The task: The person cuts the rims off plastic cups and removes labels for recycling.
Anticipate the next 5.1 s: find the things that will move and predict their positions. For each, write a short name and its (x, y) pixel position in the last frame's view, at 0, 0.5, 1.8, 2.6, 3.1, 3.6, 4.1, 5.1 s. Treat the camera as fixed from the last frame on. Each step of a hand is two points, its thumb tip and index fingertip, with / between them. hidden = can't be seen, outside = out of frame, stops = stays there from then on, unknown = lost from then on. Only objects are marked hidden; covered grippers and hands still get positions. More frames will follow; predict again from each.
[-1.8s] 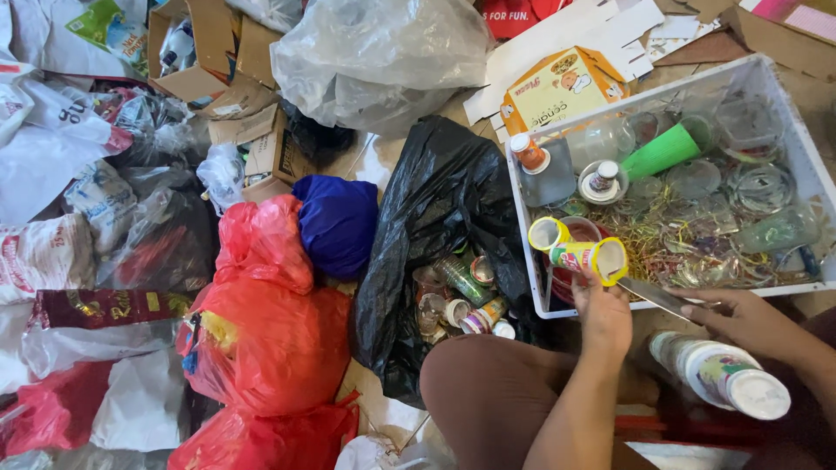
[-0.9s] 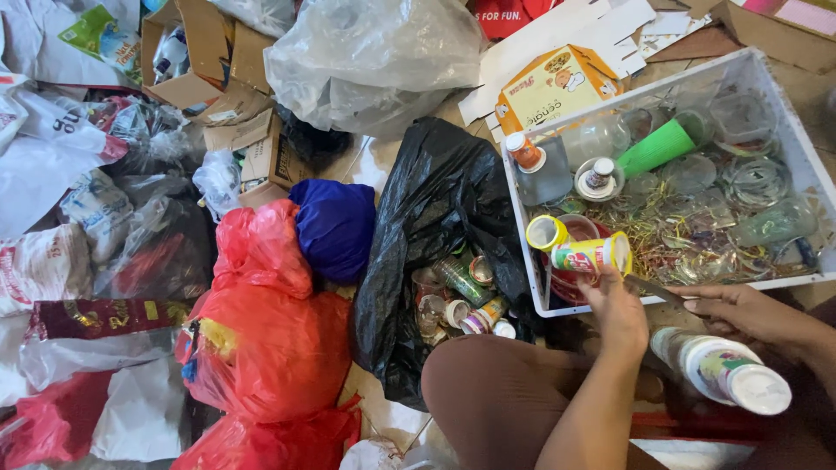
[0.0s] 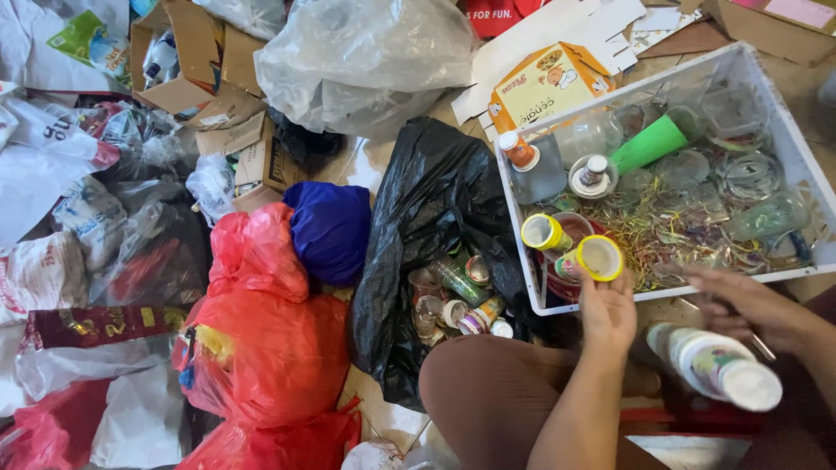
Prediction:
yellow-labeled Teh Gelas plastic cup: (588, 261) (647, 277) (554, 238) (623, 176) (605, 192) (601, 249) (557, 221) (551, 213)
kitchen knife: (725, 311) (683, 287) (724, 177) (772, 146) (694, 148) (643, 233) (668, 257) (665, 273)
left hand: (576, 270)/(601, 257) (642, 294)/(637, 283) (524, 248)/(555, 232) (573, 183)/(610, 168) (568, 206)/(603, 179) (592, 255)/(613, 248) (547, 238)/(556, 228) (548, 220)/(547, 214)
right hand: (699, 285)/(669, 264) (673, 319)/(661, 301) (692, 214)/(707, 215) (710, 196)/(699, 162) (661, 205)/(664, 190) (661, 268)/(668, 232) (712, 274)/(677, 238) (708, 283)/(672, 258)

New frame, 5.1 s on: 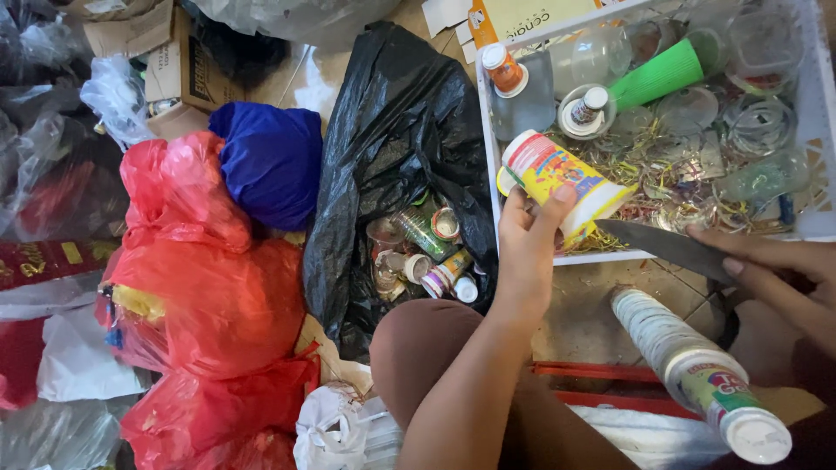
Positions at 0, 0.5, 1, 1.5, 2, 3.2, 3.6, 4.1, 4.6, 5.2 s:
yellow-labeled Teh Gelas plastic cup: (564, 183) (568, 183) (574, 185) (568, 186) (557, 185) (542, 179) (517, 170) (548, 144) (584, 149) (626, 180)
kitchen knife: (686, 252) (693, 247) (683, 253) (681, 250) (672, 241) (661, 280) (646, 279) (700, 200) (771, 158) (709, 159)
left hand: (560, 196)/(557, 180) (566, 196)/(560, 187) (564, 197)/(569, 180) (550, 192)/(521, 176) (542, 193)/(528, 175) (537, 199)/(503, 174) (522, 188)/(481, 173) (576, 169)/(486, 132) (609, 186)/(512, 131) (588, 174)/(586, 152)
right hand: (737, 272)/(700, 236) (741, 269)/(705, 227) (732, 270)/(692, 233) (732, 269)/(695, 230) (719, 267)/(687, 228) (676, 285)/(640, 253) (639, 262)/(604, 237) (720, 183)/(674, 167) (743, 192)/(729, 160) (673, 234)/(682, 193)

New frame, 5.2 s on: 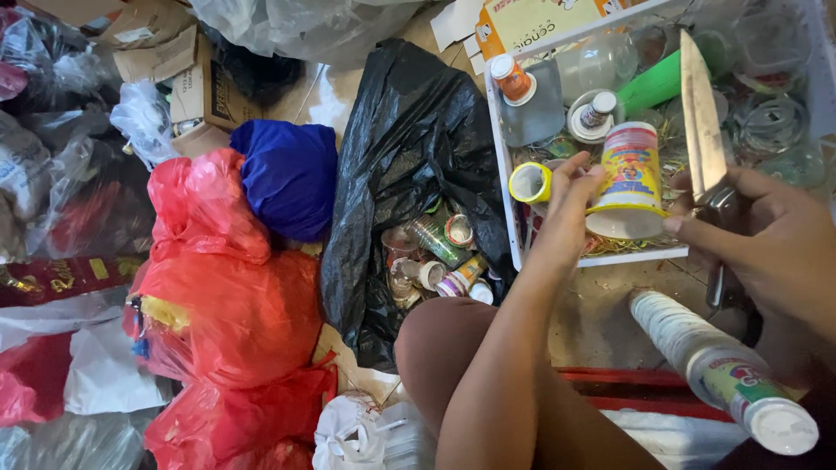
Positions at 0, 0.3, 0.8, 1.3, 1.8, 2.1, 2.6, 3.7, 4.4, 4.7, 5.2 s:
yellow-labeled Teh Gelas plastic cup: (628, 180) (653, 192) (660, 176) (632, 120) (638, 138) (641, 139) (591, 157) (591, 158) (578, 151) (565, 148) (573, 150)
kitchen knife: (708, 157) (727, 136) (719, 146) (719, 151) (698, 153) (698, 152) (728, 163) (706, 171) (700, 174) stops
left hand: (590, 176)/(588, 155) (599, 175)/(610, 171) (621, 182)/(626, 168) (627, 200)/(589, 136) (638, 209)/(613, 147) (627, 206)/(614, 141) (644, 229)/(570, 137) (635, 243)/(553, 136) (622, 232)/(504, 138) (610, 225)/(492, 139) (621, 233)/(498, 136)
right hand: (677, 230)/(684, 190) (691, 221)/(700, 175) (702, 216)/(713, 171) (741, 187)/(726, 179) (724, 193)/(712, 199) (721, 198)/(711, 210) (774, 168)/(751, 214) (751, 166)/(732, 213) (746, 167)/(741, 221) (739, 169)/(719, 207) (745, 170)/(721, 204)

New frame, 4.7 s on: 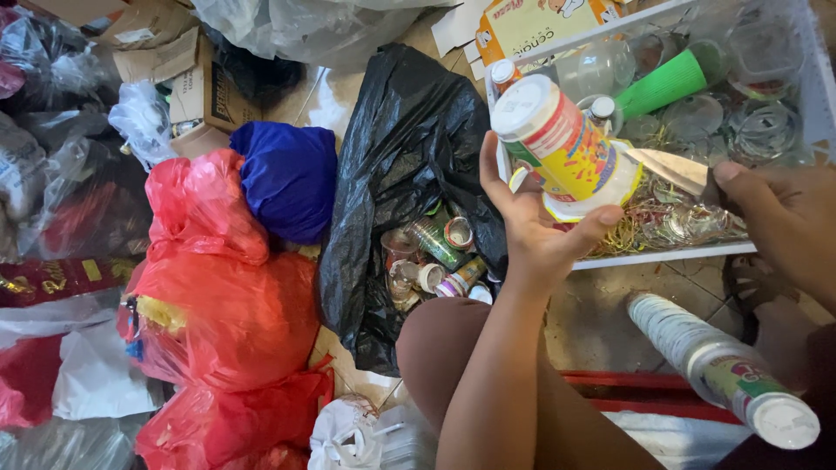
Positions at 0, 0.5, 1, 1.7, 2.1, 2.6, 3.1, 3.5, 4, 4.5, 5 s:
yellow-labeled Teh Gelas plastic cup: (564, 146) (573, 148) (555, 144) (559, 142) (555, 134) (554, 130) (556, 128) (550, 135) (581, 130) (593, 162) (587, 168)
kitchen knife: (687, 176) (692, 178) (694, 178) (696, 170) (685, 182) (684, 185) (688, 182) (684, 180) (692, 168) (701, 165) (690, 182)
left hand: (608, 219)/(494, 139) (619, 226)/(500, 136) (612, 213)/(490, 138) (619, 213)/(492, 137) (598, 220)/(480, 125) (593, 211)/(487, 122) (594, 202)/(490, 124) (605, 201)/(495, 134) (596, 205)/(558, 135) (659, 223)/(632, 173) (653, 243)/(629, 171)
right hand: (730, 171)/(713, 209) (737, 172)/(714, 206) (736, 171)/(720, 204) (740, 166)/(723, 208) (730, 174)/(722, 218) (727, 173)/(723, 218) (733, 170)/(724, 210) (729, 171)/(724, 212) (732, 162)/(721, 191) (752, 164)/(726, 192) (736, 180)/(716, 215)

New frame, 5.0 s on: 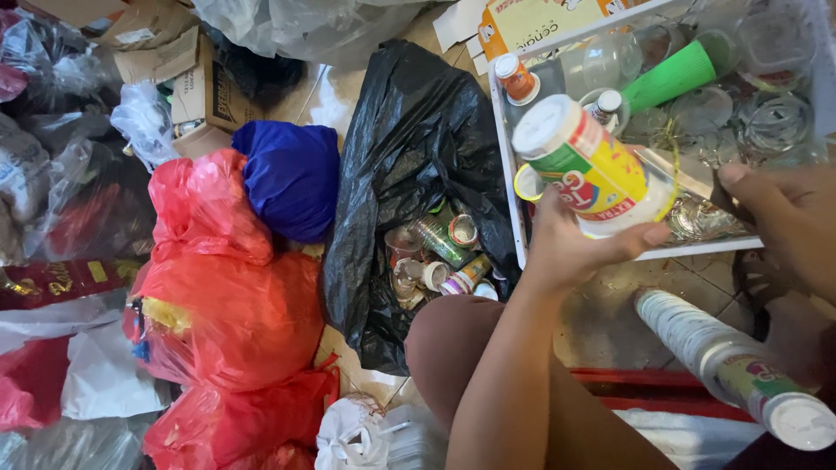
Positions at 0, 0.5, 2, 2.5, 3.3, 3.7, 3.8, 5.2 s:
yellow-labeled Teh Gelas plastic cup: (590, 166) (616, 174) (677, 228) (674, 208) (651, 192) (651, 191) (656, 191) (660, 208)
kitchen knife: (694, 179) (689, 173) (750, 143) (765, 146) (746, 173) (703, 225) (690, 229) (704, 155)
left hand: (658, 241)/(633, 168) (671, 260)/(654, 192) (670, 253)/(649, 165) (683, 233)/(645, 163) (691, 277)/(663, 183) (673, 297)/(663, 219) (672, 299)/(667, 219) (696, 284)/(672, 181)
right hand: (740, 176)/(720, 212) (732, 171)/(739, 241) (696, 207)/(701, 193) (710, 208)/(715, 177) (777, 165)/(727, 211) (740, 204)/(736, 249) (731, 209)/(748, 254) (741, 177)/(719, 225)

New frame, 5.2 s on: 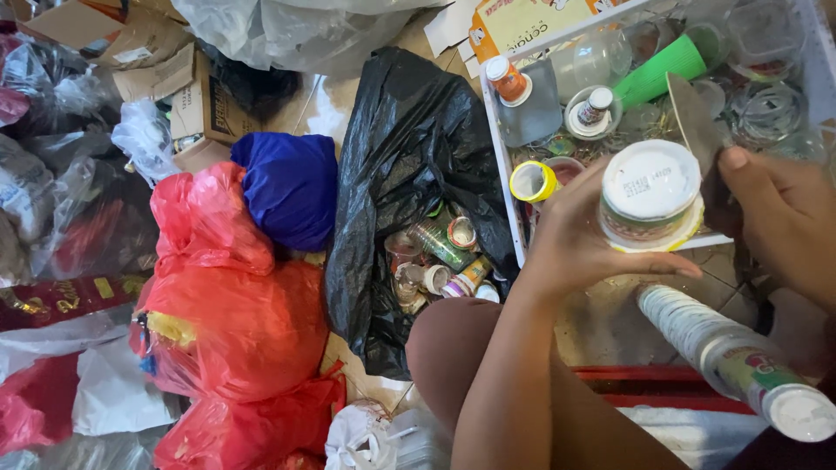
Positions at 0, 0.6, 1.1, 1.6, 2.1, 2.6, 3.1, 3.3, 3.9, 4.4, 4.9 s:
yellow-labeled Teh Gelas plastic cup: (650, 196) (646, 192) (641, 192) (637, 185) (612, 174) (569, 160) (555, 146) (594, 149) (633, 175) (624, 145) (625, 133)
kitchen knife: (699, 137) (692, 142) (694, 139) (682, 139) (667, 156) (650, 175) (646, 162) (662, 152) (714, 122) (694, 137) (702, 144)
left hand: (690, 272)/(662, 167) (687, 275)/(658, 164) (683, 272)/(654, 172) (680, 269)/(649, 171) (665, 248)/(625, 168) (645, 221)/(596, 163) (629, 199)/(586, 148) (640, 211)/(602, 142) (661, 227)/(628, 132) (651, 214)/(626, 164) (647, 203)/(646, 175)
right hand: (737, 158)/(716, 209) (726, 166)/(726, 228) (731, 159)/(707, 207) (720, 165)/(701, 218) (706, 175)/(703, 229) (692, 189)/(701, 247) (690, 180)/(686, 232) (701, 168)/(696, 232) (739, 143)/(710, 193) (730, 154)/(710, 209) (728, 146)/(701, 201)

